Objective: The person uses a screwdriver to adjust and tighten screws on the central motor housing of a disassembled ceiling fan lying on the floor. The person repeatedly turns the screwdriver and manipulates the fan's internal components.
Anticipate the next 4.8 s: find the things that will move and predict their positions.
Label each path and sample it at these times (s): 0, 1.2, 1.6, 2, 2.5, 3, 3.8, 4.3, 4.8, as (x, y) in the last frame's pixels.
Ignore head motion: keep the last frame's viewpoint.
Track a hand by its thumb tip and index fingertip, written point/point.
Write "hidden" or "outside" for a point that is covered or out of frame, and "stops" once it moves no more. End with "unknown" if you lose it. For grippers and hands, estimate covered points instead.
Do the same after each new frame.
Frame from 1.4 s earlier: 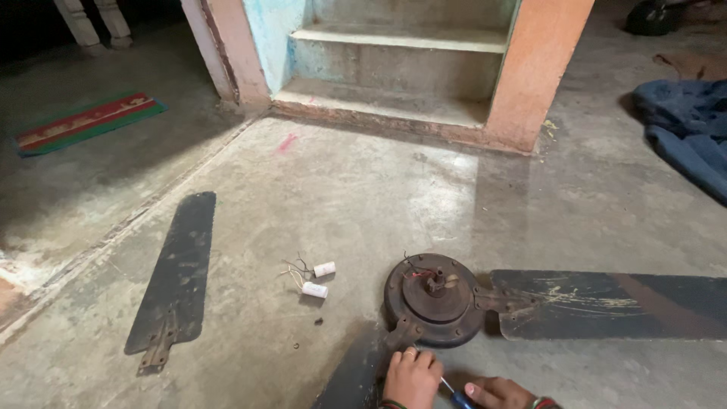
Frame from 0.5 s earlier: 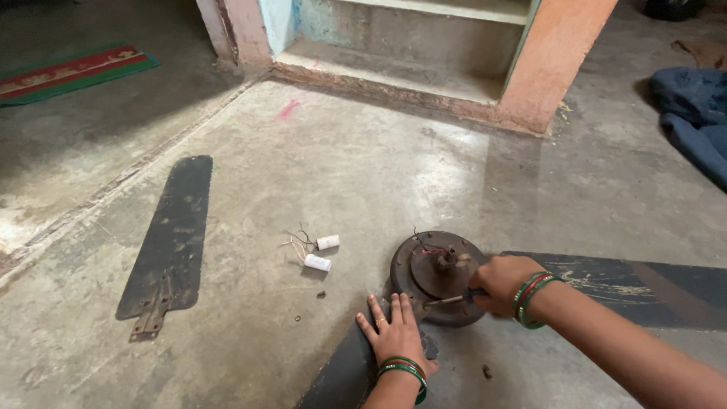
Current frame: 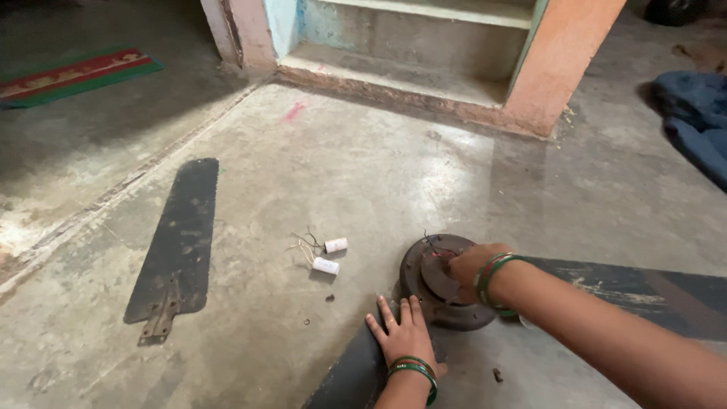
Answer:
blue-handled screwdriver: (450, 295) (435, 309) (441, 305) (447, 309) (450, 302) (452, 302) (440, 305) (440, 303) (431, 302)
left hand: (443, 371)/(408, 295) (434, 370)/(407, 295) (428, 349)/(411, 288) (430, 356)/(413, 292) (423, 360)/(410, 287) (419, 363)/(410, 290) (424, 367)/(410, 292) stops
right hand: (460, 296)/(470, 285) (463, 301)/(471, 300) (454, 308)/(462, 292) (457, 319)/(467, 315) (458, 301)/(473, 297) (457, 301)/(474, 296) (461, 313)/(467, 311) (445, 302)/(458, 286) (448, 306)/(451, 304)

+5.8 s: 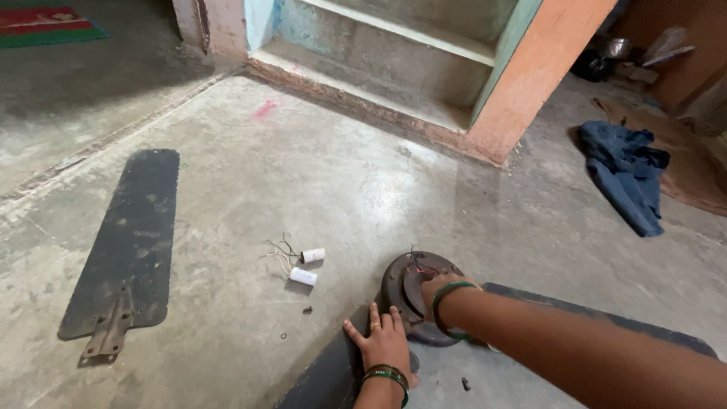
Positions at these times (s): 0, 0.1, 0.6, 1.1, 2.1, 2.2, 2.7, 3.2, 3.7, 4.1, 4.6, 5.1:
blue-handled screwdriver: (423, 319) (417, 306) (395, 270) (423, 323) (433, 326) (431, 327) (428, 324) (425, 322) (422, 289) (426, 285) (492, 365) (517, 359)
right hand: (430, 321)/(437, 302) (431, 320)/(435, 301) (450, 327)/(453, 326) (443, 321)/(449, 307) (462, 317)/(459, 313) (462, 317)/(459, 313) (465, 318)/(461, 313) (446, 324)/(454, 310) (451, 324)/(451, 312) (464, 328)/(463, 325) (470, 365)/(476, 353) (433, 358)/(429, 349)

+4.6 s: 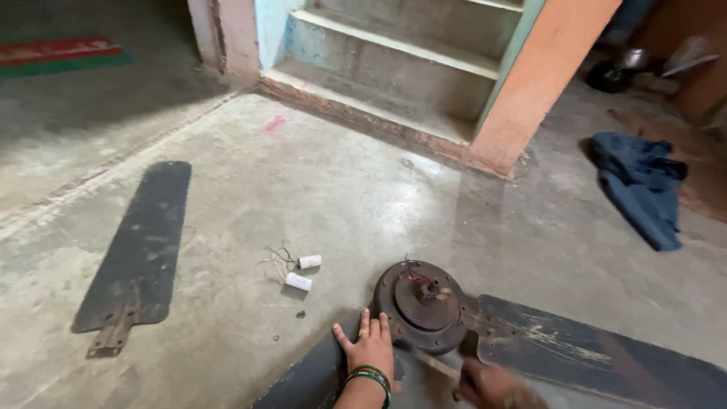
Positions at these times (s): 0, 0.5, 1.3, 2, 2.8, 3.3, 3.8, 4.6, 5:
blue-handled screwdriver: (449, 370) (466, 374) stops
small dark screw: hidden hidden hidden (395, 345) (407, 375) (400, 345) (392, 314) hidden hidden
left hand: (396, 393)/(379, 314) (389, 393)/(371, 318) (395, 391)/(374, 315) (397, 345)/(396, 342) (407, 382)/(403, 376) (411, 388)/(400, 351) (400, 403)/(373, 315) stops
right hand: (461, 378)/(468, 367) (428, 372)/(424, 362) (413, 385)/(407, 378) (395, 344)/(392, 343) (413, 385)/(409, 377) (440, 380)/(432, 368) (397, 317)/(394, 312) (397, 322)/(393, 313) (391, 320)/(393, 315)

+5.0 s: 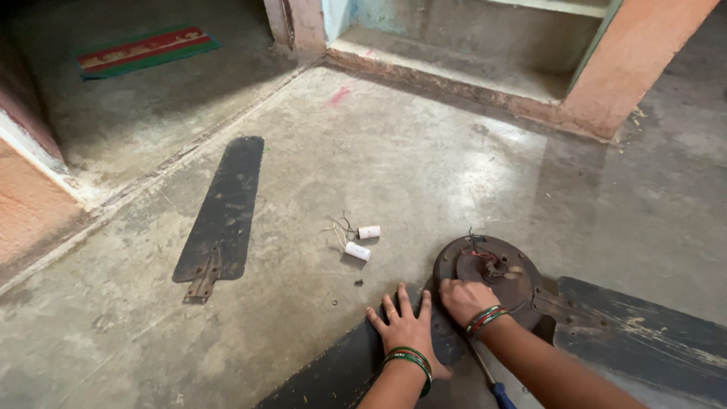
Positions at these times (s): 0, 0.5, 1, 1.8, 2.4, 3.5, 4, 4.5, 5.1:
blue-handled screwdriver: (492, 382) (492, 382) (505, 380) (523, 271) (483, 246) (488, 242) (493, 254) (460, 286) (421, 292)
left hand: (445, 381)/(422, 289) (447, 378)/(422, 287) (456, 342)/(426, 295) (450, 294)/(449, 287) (455, 295)/(449, 288) (452, 293)/(450, 286) (452, 293)/(448, 286) (426, 354)/(409, 294) (411, 348)/(421, 307)
right hand: (451, 295)/(454, 290) (466, 309)/(474, 298) (512, 378)/(513, 368) (506, 302)/(498, 291) (481, 272)/(483, 265) (488, 280)/(493, 275) (488, 273)/(492, 269) (483, 279)/(485, 276) (454, 283)/(462, 272)

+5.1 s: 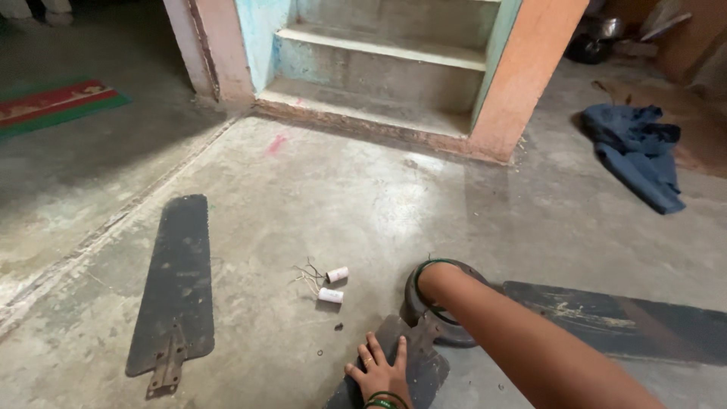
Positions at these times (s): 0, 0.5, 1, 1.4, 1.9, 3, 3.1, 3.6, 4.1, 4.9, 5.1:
blue-handled screwdriver: (447, 314) (450, 318) (449, 312) (450, 308) (451, 302) (444, 304) (443, 303) (441, 297) (451, 305) (464, 395) (464, 395)
left hand: (400, 377)/(400, 335) (399, 400)/(394, 328) (423, 396)/(401, 305) (429, 359)/(413, 306) (421, 318)/(419, 310) (417, 318)/(419, 312) (417, 318)/(419, 312) (422, 317)/(420, 310) (419, 319)/(421, 312) (428, 405)/(392, 309) outside/(384, 327)
right hand: (429, 306)/(431, 294) (462, 316)/(466, 309) (458, 320)/(465, 313) (460, 314)/(466, 310) (462, 306)/(464, 290) (453, 295)/(460, 300) (451, 303)/(460, 301) (446, 291)/(451, 285) (453, 299)/(464, 308) (420, 321)/(419, 309) (421, 322)/(416, 307)

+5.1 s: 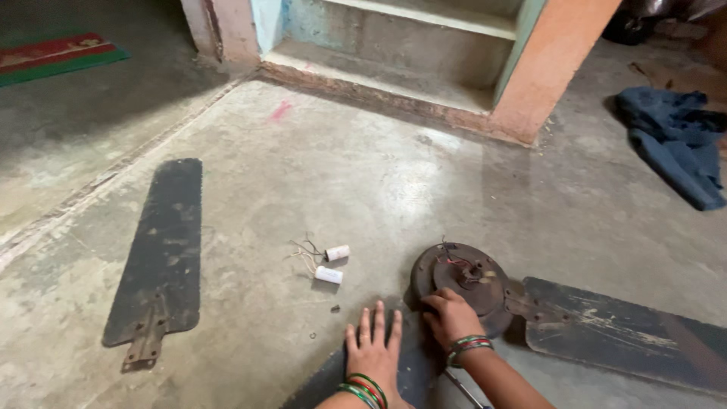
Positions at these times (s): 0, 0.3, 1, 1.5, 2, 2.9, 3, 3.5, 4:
small dark screw: hidden (369, 323) (456, 277) hidden hidden hidden hidden hidden hidden
left hand: (403, 406)/(388, 317) (417, 367)/(418, 339) (414, 369)/(413, 329) (408, 388)/(410, 319) outside/(405, 317) (407, 360)/(409, 329) (407, 365)/(409, 335) (398, 386)/(400, 328) (409, 397)/(407, 318)
right hand: (428, 316)/(424, 299) (411, 305)/(407, 295) (456, 284)/(459, 280) (458, 301)/(461, 298) (457, 307)/(460, 300) (457, 305)/(460, 299) (456, 305)/(460, 300) (456, 305)/(450, 295) (433, 306)/(425, 301)

